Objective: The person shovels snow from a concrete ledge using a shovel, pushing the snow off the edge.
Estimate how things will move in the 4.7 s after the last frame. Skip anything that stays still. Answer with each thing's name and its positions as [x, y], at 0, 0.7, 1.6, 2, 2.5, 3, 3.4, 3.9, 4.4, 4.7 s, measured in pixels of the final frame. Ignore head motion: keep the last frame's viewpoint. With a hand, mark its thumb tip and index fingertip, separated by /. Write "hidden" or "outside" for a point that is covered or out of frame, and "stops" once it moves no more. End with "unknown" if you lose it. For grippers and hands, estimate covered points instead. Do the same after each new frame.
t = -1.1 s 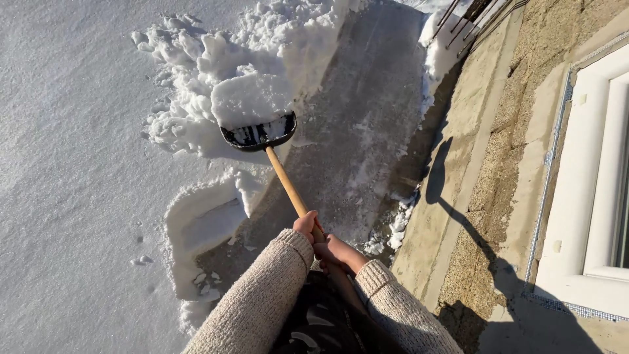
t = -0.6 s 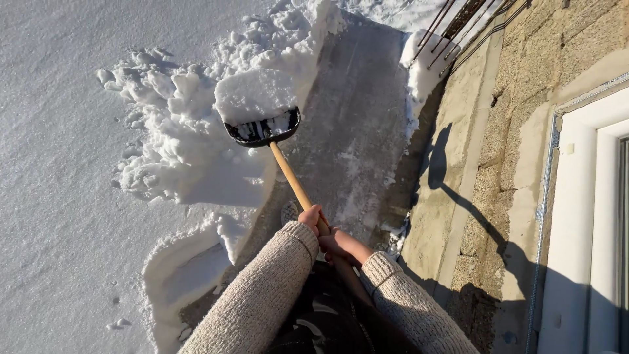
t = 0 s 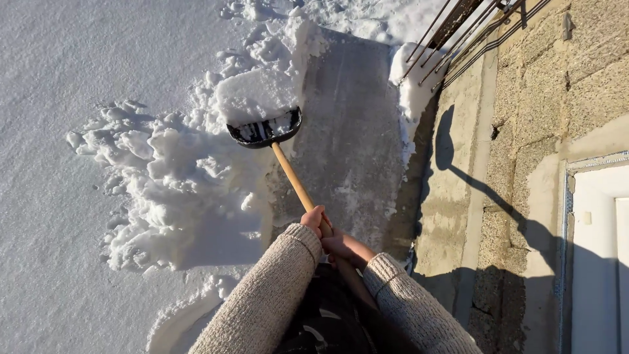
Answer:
black snow shovel with wooden handle: [281, 157] [325, 73] outside outside outside outside outside outside [332, 12] [293, 46]
block of snow: [257, 95] [306, 12] outside outside outside outside [249, 12] stops
left hand: [324, 211]/[326, 218] [359, 128]/[364, 134] [363, 40]/[366, 40] [358, 26]/[361, 27] [362, 9]/[359, 14] [356, 6]/[353, 10] [377, 16]/[376, 20] [396, 34]/[394, 38] [376, 61]/[377, 66] [349, 81]/[349, 85]
right hand: [320, 245]/[325, 234] [366, 142]/[364, 143] [367, 22]/[364, 33] outside/[359, 11] [358, 5]/[368, 10] outside outside [406, 37]/[406, 40] [403, 60]/[396, 52] [374, 86]/[373, 80]

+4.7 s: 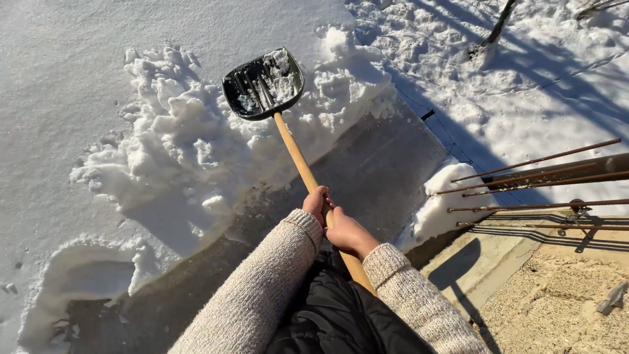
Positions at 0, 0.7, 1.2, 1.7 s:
black snow shovel with wooden handle: [286, 133] [105, 252] [47, 304] [23, 294]
left hand: [329, 192]/[325, 196] [194, 273]/[194, 277] [157, 302]/[159, 305] [121, 316]/[122, 319]
right hand: [318, 230]/[333, 217] [164, 349]/[183, 321] outside outside

